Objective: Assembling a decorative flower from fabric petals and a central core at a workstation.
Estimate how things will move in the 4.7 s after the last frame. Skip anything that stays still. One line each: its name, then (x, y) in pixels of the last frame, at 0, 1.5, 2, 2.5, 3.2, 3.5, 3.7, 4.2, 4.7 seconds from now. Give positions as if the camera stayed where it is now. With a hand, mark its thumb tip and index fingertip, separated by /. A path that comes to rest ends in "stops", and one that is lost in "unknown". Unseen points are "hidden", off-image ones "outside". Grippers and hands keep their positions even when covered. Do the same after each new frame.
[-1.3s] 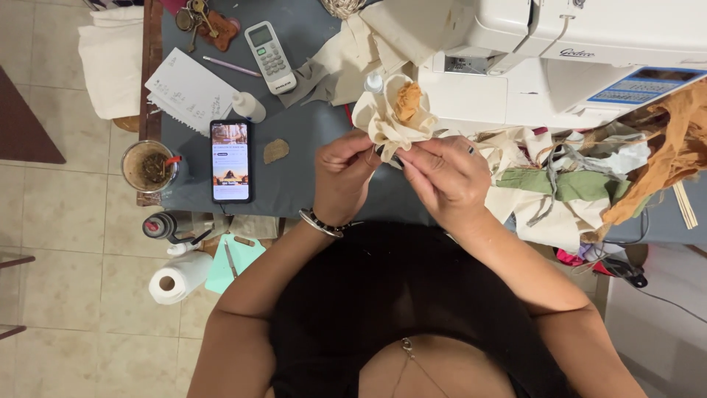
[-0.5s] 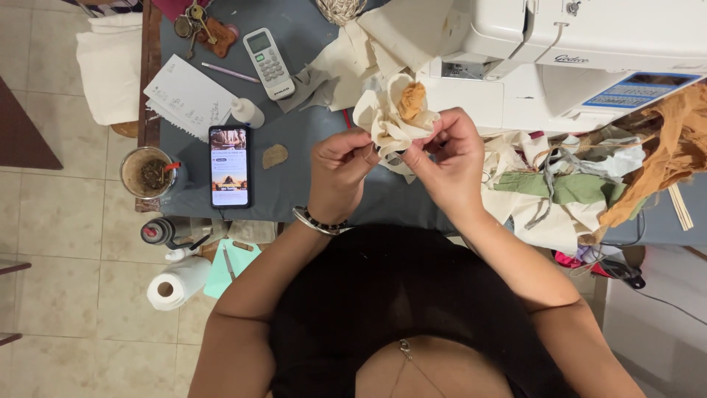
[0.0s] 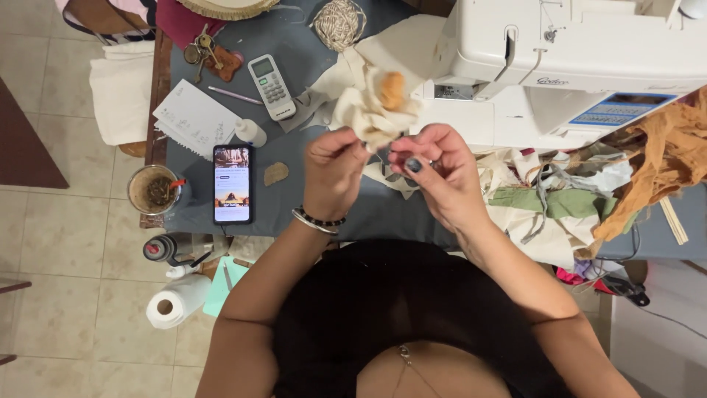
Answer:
cream fabric flower with orange center on a stick: (378, 107) (362, 167) (380, 116) (391, 113) (411, 113) (420, 131) (415, 182) (412, 218) (413, 213)
left hand: (376, 150)/(369, 143) (343, 171)/(343, 158) (369, 140)/(369, 119) (374, 139)/(375, 117) (391, 140)/(390, 130) (392, 154)/(390, 137) (388, 191)/(390, 170) (379, 210)/(398, 183) (377, 206)/(384, 195)
right hand: (406, 161)/(418, 147) (419, 159)/(409, 135) (411, 152)/(415, 148) (415, 177)/(428, 158) (406, 153)/(416, 148) (435, 178)/(441, 150) (442, 165)/(426, 137) (435, 191)/(412, 187) (441, 165)/(421, 164)

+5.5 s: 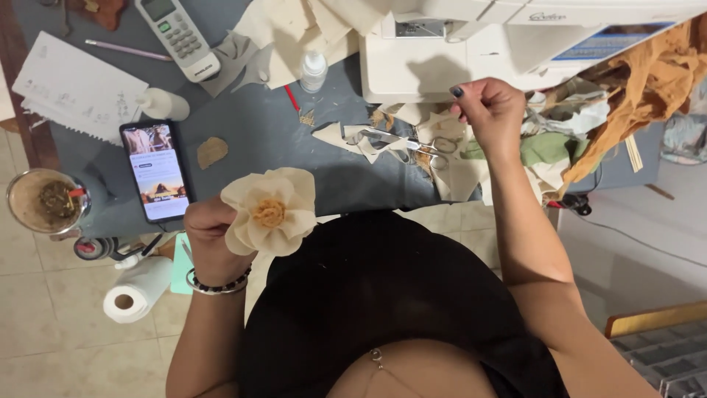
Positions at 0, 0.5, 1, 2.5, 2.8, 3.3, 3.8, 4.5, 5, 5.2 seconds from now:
cream fabric flower with orange center on a stick: (270, 211) (298, 207) (340, 204) (529, 300) (527, 308) (517, 298) (507, 328) (472, 305) (451, 242) (442, 227)
left hand: (255, 235)/(251, 218) (285, 228)/(276, 211) (313, 218)/(313, 200) (498, 311)/(507, 295) (500, 311)/(504, 293) (485, 293)/(496, 286) (471, 311)/(481, 317) (436, 308)/(442, 309) (417, 253)/(419, 251) (418, 245)/(412, 235)
right hand: (458, 84)/(461, 97) (409, 63)/(413, 42) (497, 121)/(500, 109) (494, 324)/(498, 321) (500, 339)/(503, 336) (520, 364)/(517, 364) (511, 314)/(512, 309) (444, 246)/(437, 242) (414, 269)/(415, 267) (439, 276)/(437, 273)

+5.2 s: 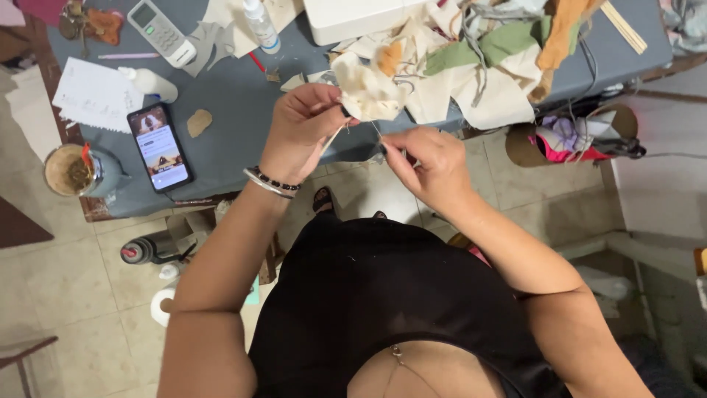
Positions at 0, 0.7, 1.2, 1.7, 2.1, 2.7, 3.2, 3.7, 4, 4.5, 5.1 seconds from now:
cream fabric flower with orange center on a stick: (368, 86) (380, 81) (406, 93) (416, 142) (419, 162) (382, 144) (368, 92) (394, 77) (403, 80) (409, 136) (354, 104)
left hand: (351, 112)/(343, 104) (366, 105)/(360, 99) (390, 118)/(389, 114) (383, 139)/(382, 147) (388, 151)/(390, 149) (345, 146)/(348, 137) (347, 107)/(340, 96) (369, 94)/(367, 90) (375, 98)/(375, 97) (377, 138)/(373, 144) (317, 107)/(312, 105)
right hand: (384, 144)/(380, 140) (419, 131)/(416, 130) (415, 115)/(400, 117) (425, 109)/(409, 116) (407, 127)/(397, 130) (367, 122)/(351, 116) (364, 130)/(378, 136) (394, 129)/(399, 132) (403, 120)/(403, 122) (359, 69)/(363, 68) (346, 57)/(339, 60)

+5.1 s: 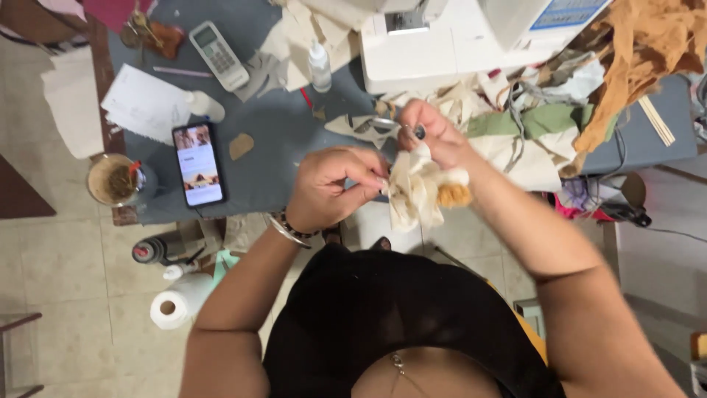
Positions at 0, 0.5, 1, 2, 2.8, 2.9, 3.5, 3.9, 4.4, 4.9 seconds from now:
cream fabric flower with orange center on a stick: (422, 190) (438, 121) (448, 197) (396, 122) (433, 162) (438, 157) (401, 140) (403, 148) (421, 134) (428, 132)
left hand: (386, 185)/(382, 183) (408, 137)/(403, 131) (415, 185)/(413, 184) (381, 133)/(375, 127) (399, 172)/(403, 165) (397, 178)/(402, 161) (391, 168)/(380, 154) (393, 168)/(381, 155) (394, 163)/(383, 158) (405, 158)/(396, 154)
right hand: (415, 137)/(406, 135) (408, 185)/(401, 180) (415, 160)/(418, 169) (416, 189)/(403, 174) (427, 186)/(438, 167) (430, 184)/(441, 160) (429, 180)/(461, 151) (431, 188)/(430, 188) (415, 177)/(435, 167) (418, 177)/(425, 169)

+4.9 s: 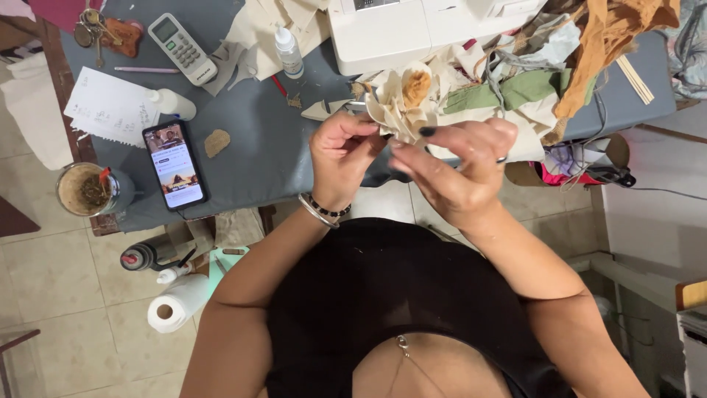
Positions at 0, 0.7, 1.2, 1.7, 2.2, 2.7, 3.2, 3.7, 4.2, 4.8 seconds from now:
cream fabric flower with orange center on a stick: (403, 105) (409, 112) (402, 132) (394, 158) (376, 209) (376, 202) (357, 199) (346, 177) (360, 154) (387, 151)
left hand: (383, 134)/(373, 132) (389, 141)/(380, 137) (380, 147)/(371, 136) (375, 162)/(367, 145) (360, 185)/(354, 177) (359, 181)/(352, 174) (354, 178)/(347, 176) (350, 169)/(336, 160) (359, 153)/(360, 144) (370, 168)/(378, 149)
right hand: (395, 153)/(402, 144) (406, 162)/(413, 147) (401, 170)/(411, 158) (420, 188)/(416, 176) (417, 164)/(398, 155) (392, 174)/(385, 166) (400, 174)/(379, 160) (422, 152)/(409, 135) (428, 155)/(418, 144) (435, 160)/(430, 148)

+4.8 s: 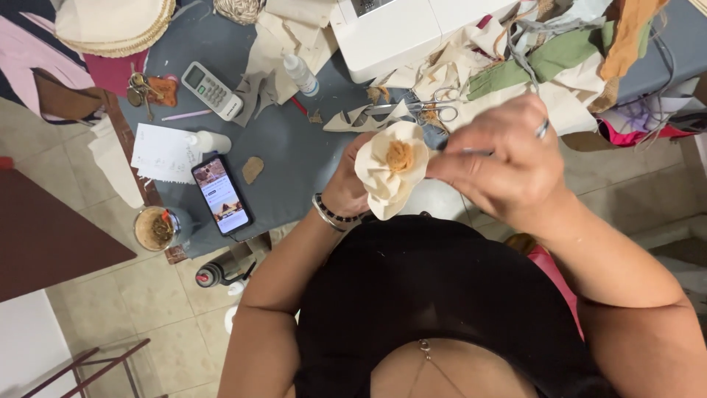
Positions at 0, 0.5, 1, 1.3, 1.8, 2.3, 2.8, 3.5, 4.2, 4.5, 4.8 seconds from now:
cream fabric flower with orange center on a stick: (392, 166) (395, 156) (393, 151) (400, 125) (409, 101) (415, 141) (417, 139) (413, 129) (370, 110) (344, 94) (327, 86)
left hand: (383, 181)/(388, 160) (386, 176)/(394, 149) (391, 176)/(394, 136) (398, 165)/(390, 142) (392, 141)/(384, 131) (389, 160)/(385, 143) (393, 166)/(384, 156) (389, 154)/(381, 155) (351, 149)/(343, 141) (324, 135)/(317, 126) (315, 130)/(306, 119)
right hand: (435, 174)/(429, 161) (417, 173)/(426, 188) (417, 193)/(423, 187) (431, 166)/(458, 149) (417, 135)/(429, 130) (405, 158)/(426, 134) (412, 161)/(421, 155) (421, 180)/(446, 107) (386, 150)/(417, 78) (353, 144)/(362, 127) (344, 118)/(334, 119)

